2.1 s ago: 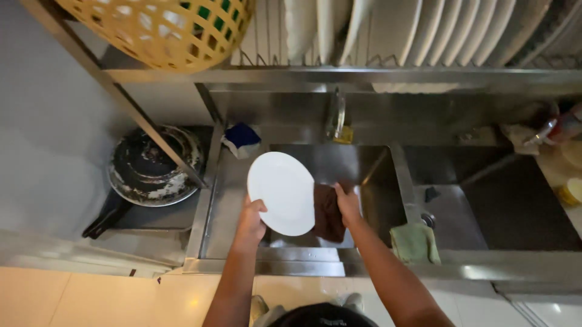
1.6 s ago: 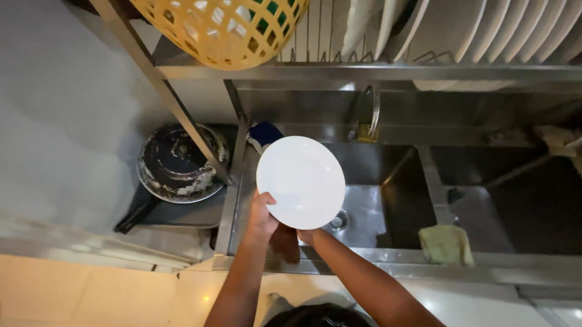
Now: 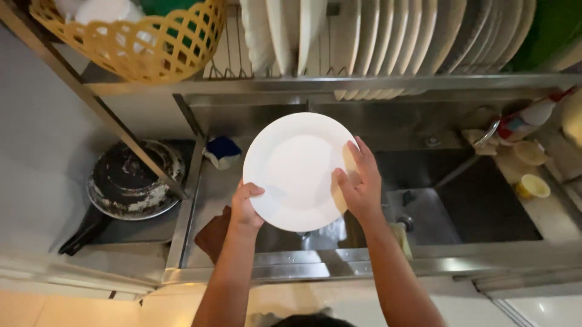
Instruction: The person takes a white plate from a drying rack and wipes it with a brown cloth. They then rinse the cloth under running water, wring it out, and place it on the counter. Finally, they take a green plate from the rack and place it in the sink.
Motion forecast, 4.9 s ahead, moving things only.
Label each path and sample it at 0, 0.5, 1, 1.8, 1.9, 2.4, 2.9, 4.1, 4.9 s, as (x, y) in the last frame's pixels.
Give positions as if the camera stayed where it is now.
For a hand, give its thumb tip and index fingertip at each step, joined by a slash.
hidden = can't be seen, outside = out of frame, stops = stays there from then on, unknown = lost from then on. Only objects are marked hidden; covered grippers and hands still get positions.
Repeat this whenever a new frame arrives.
small white plate: (301, 172) (332, 167) (386, 127) (376, 22) (373, 14) (351, 10) (338, 25) (335, 62) (335, 62)
left hand: (258, 190)/(265, 163) (280, 163)/(292, 145) (334, 104)/(313, 62) (350, 41)/(360, 20) (344, 37)/(360, 19) (348, 49)/(355, 33) (340, 35)/(346, 30) (366, 124)/(357, 83) (283, 223)/(273, 191)
right hand: (336, 173)/(348, 145) (379, 169)/(394, 147) (426, 155)/(439, 127) (386, 64)/(407, 28) (379, 49)/(404, 12) (351, 35)/outside (335, 32)/(332, 25) (377, 117)/(387, 87) (305, 204)/(302, 186)

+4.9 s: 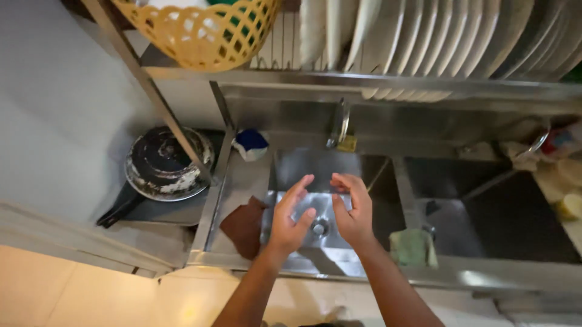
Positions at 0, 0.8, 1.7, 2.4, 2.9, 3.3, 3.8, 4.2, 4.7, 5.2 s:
left hand: (314, 210)/(306, 178) (239, 226)/(234, 202) (243, 224)/(241, 204) (247, 227)/(248, 206) (302, 228)/(307, 204) (386, 238)/(392, 212) (407, 237)/(418, 211) (405, 233)/(415, 207) (400, 225)/(406, 200) (400, 225)/(407, 201)
right hand: (336, 195)/(335, 177) (280, 222)/(281, 204) (284, 223)/(283, 205) (294, 221)/(294, 204) (353, 224)/(361, 207) (438, 235)/(449, 220) (454, 240)/(468, 225) (448, 238)/(462, 221) (443, 230)/(454, 214) (440, 229)/(451, 212)

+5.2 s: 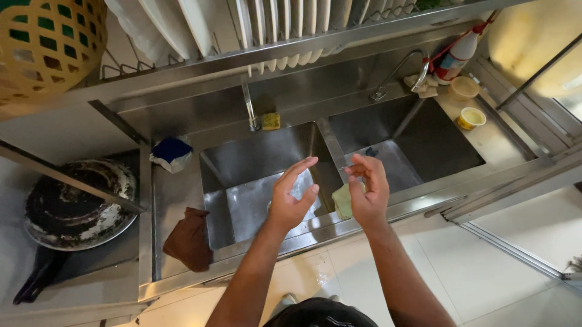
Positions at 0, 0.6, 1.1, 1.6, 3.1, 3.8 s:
left hand: (315, 187)/(313, 161) (328, 194)/(328, 166) (363, 182)/(363, 154) (397, 158)/(393, 130) (553, 82)/(550, 50) outside
right hand: (353, 177)/(356, 158) (367, 185)/(373, 166) (399, 175)/(406, 154) (428, 146)/(433, 128) (567, 73)/(579, 49) outside

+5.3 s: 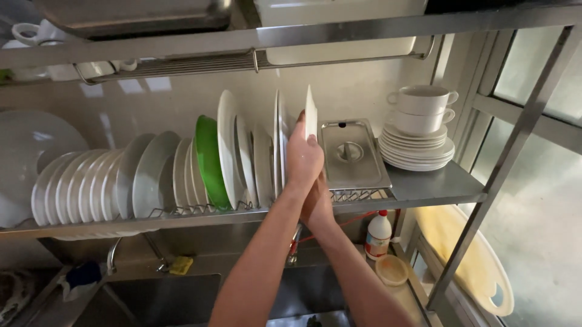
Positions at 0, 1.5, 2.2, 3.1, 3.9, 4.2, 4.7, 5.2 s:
green plate: (211, 163) (211, 163) (211, 163) (202, 142) (166, 177) (157, 233) (102, 285) (44, 300)
left hand: (312, 135)/(304, 109) (317, 175)/(301, 143) (212, 206)/(210, 185) (199, 161)/(201, 159) (141, 245)/(148, 230) (125, 306)/(126, 276) (79, 317)/(97, 276) (27, 309)/(29, 275)
right hand: (296, 188)/(297, 167) (307, 193)/(318, 166) (235, 209)/(241, 179) (204, 209)/(204, 185) (149, 242)/(156, 207) (129, 270)/(152, 224) (51, 312)/(107, 254) (31, 312)/(50, 271)

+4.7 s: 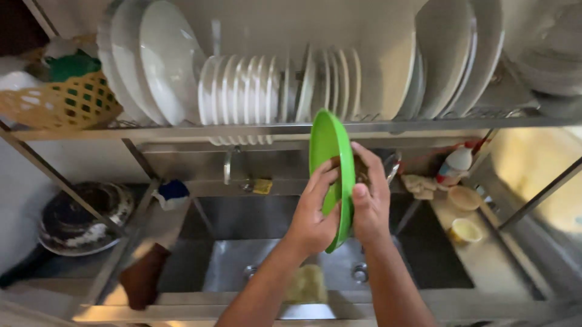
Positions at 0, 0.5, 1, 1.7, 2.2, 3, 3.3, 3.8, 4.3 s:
brown cloth: (144, 276) (144, 276) (144, 276) (144, 276) (144, 276) (170, 274) (160, 240) (179, 238) (165, 227)
green plate: (331, 180) (241, 195) (225, 196) (168, 229) (158, 243) (123, 268) (116, 269) (123, 271) (150, 274)
left hand: (348, 199)/(344, 168) (250, 198)/(245, 170) (172, 198)/(153, 181) (113, 218)/(121, 208) (99, 238)/(108, 230) (71, 264)/(80, 258) (61, 265)/(72, 258) (72, 263)/(82, 256) (108, 265)/(111, 256)
right hand: (360, 188)/(358, 148) (257, 200)/(265, 167) (262, 191)/(264, 174) (192, 236)/(204, 209) (180, 243)/(188, 218) (163, 264)/(168, 256) (141, 264)/(147, 253) (176, 249)/(188, 233) (162, 238)/(174, 219)

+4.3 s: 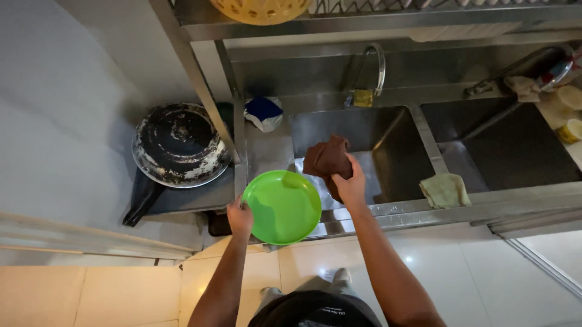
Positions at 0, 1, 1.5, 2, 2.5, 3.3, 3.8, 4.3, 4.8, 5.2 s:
brown cloth: (328, 162) (348, 161) (399, 159) (445, 154) (498, 162) (399, 155) (377, 150) (377, 146) (370, 151) (372, 142)
left hand: (245, 202)/(242, 192) (330, 162)/(318, 145) (367, 164)/(359, 158) (408, 156)/(397, 151) (460, 160)/(451, 154) (378, 147)/(383, 134) (372, 131)/(372, 125) (375, 124)/(372, 124) (367, 127)/(367, 125) (358, 105)/(350, 109)
right hand: (334, 173)/(344, 153) (365, 152)/(357, 144) (412, 161)/(411, 136) (455, 159)/(453, 134) (504, 168)/(501, 146) (404, 153)/(403, 143) (376, 151)/(375, 144) (374, 150)/(377, 137) (370, 138)/(365, 134) (375, 134)/(373, 134)

